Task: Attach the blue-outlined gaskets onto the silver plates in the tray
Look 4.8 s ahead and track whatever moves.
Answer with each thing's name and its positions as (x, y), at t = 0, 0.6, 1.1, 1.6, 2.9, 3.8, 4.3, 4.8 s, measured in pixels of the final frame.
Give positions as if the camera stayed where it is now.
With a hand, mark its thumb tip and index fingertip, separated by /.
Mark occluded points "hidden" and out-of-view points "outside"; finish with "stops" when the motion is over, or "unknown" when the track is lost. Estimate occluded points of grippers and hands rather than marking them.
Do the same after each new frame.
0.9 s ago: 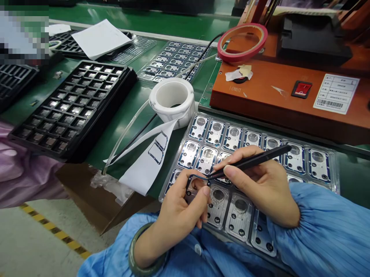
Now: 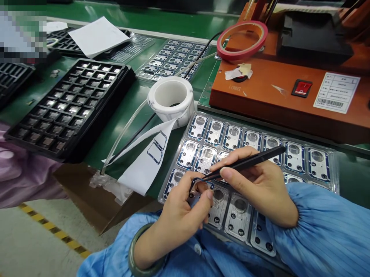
black tweezers: (244, 163) (244, 164) (260, 165) (228, 184) (230, 189) (226, 180) (223, 190) (231, 186)
silver plate with blue-outlined gasket: (199, 192) (200, 192) (183, 184) (185, 181) (198, 176) (190, 173) (187, 181) (191, 181)
left hand: (211, 190)/(208, 185) (211, 189)/(209, 183) (191, 186)/(183, 159) (196, 179)/(172, 157) (201, 182)/(184, 157) (201, 172)/(188, 159) (187, 174)/(200, 180) (206, 190)/(197, 168)
right hand: (220, 171)/(225, 167) (220, 171)/(225, 169) (242, 165)/(232, 173) (207, 196)/(208, 194) (215, 192)/(217, 196) (210, 187)/(209, 189) (209, 192)/(212, 198) (209, 188)/(206, 186)

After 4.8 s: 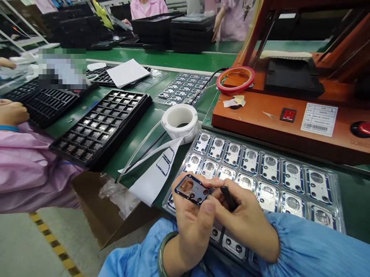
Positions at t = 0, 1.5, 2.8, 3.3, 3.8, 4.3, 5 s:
black tweezers: (229, 199) (208, 238) (261, 184) (263, 189) (263, 197) (263, 205) (264, 179)
silver plate with blue-outlined gasket: (194, 190) (202, 188) (219, 196) (222, 200) (220, 201) (219, 202) (222, 202)
left hand: (205, 198)/(198, 178) (195, 182)/(205, 171) (217, 203)/(223, 175) (217, 197)/(228, 178) (214, 189)/(229, 183) (214, 186)/(230, 186) (217, 188)/(232, 192)
right hand: (209, 199)/(207, 197) (212, 227)/(214, 233) (235, 180)/(233, 183) (234, 188)/(232, 189) (230, 195)/(227, 196) (227, 197)/(225, 199) (242, 175)/(246, 176)

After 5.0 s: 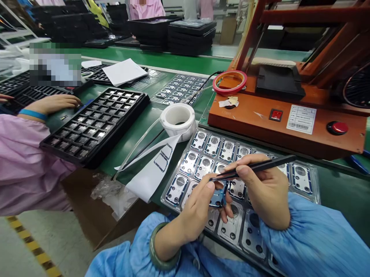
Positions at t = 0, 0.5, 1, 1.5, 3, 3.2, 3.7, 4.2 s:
black tweezers: (253, 168) (250, 167) (250, 168) (257, 191) (242, 163) (236, 162) (244, 159) (252, 164)
left hand: (212, 180)/(226, 184) (214, 181)/(227, 179) (215, 181)/(229, 183) (215, 181)/(228, 187) (214, 183)/(225, 194) (213, 182)/(224, 192) (212, 182)/(222, 193) (209, 181)/(220, 189)
right hand: (235, 166)/(238, 167) (229, 166)/(235, 169) (228, 167)/(233, 170) (224, 187)/(228, 191) (224, 160)/(228, 166) (222, 157)/(225, 164) (232, 154)/(232, 162) (231, 162)/(235, 165)

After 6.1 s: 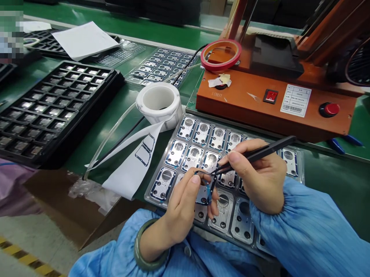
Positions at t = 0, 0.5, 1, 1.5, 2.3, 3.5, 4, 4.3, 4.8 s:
black tweezers: (253, 156) (255, 156) (261, 165) (258, 160) (255, 156) (262, 166) (273, 185) (274, 184) (277, 185)
right hand: (226, 154)/(230, 157) (225, 156)/(228, 157) (224, 164)/(230, 163) (225, 161)/(230, 162) (226, 157)/(232, 160) (225, 163)/(231, 164) (225, 177)/(222, 175) (226, 179)/(232, 169) (226, 178)/(227, 173)

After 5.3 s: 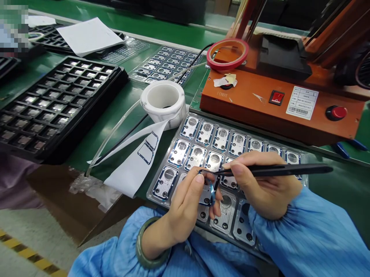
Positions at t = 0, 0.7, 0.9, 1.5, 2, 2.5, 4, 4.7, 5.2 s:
black tweezers: (272, 170) (268, 158) (266, 158) (264, 157) (270, 167) (256, 157) (256, 156) (255, 154) (253, 153)
right hand: (230, 166)/(235, 167) (237, 157)/(243, 150) (234, 158)/(239, 154) (232, 155)/(236, 157) (230, 159)/(235, 161) (231, 152)/(233, 157) stops

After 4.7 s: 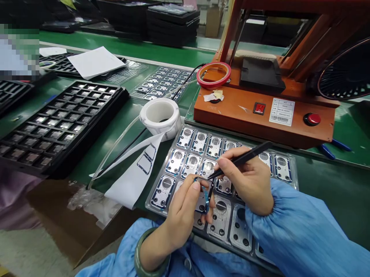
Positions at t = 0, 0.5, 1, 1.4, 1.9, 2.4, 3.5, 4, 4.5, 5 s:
right hand: (218, 160)/(220, 162) (218, 159)/(221, 163) (216, 162)/(219, 164) (219, 159)/(221, 163) (216, 158)/(219, 162) (224, 152)/(226, 157) (216, 158)/(219, 162) (216, 155)/(221, 161) (220, 152)/(223, 156) (217, 154)/(219, 159)

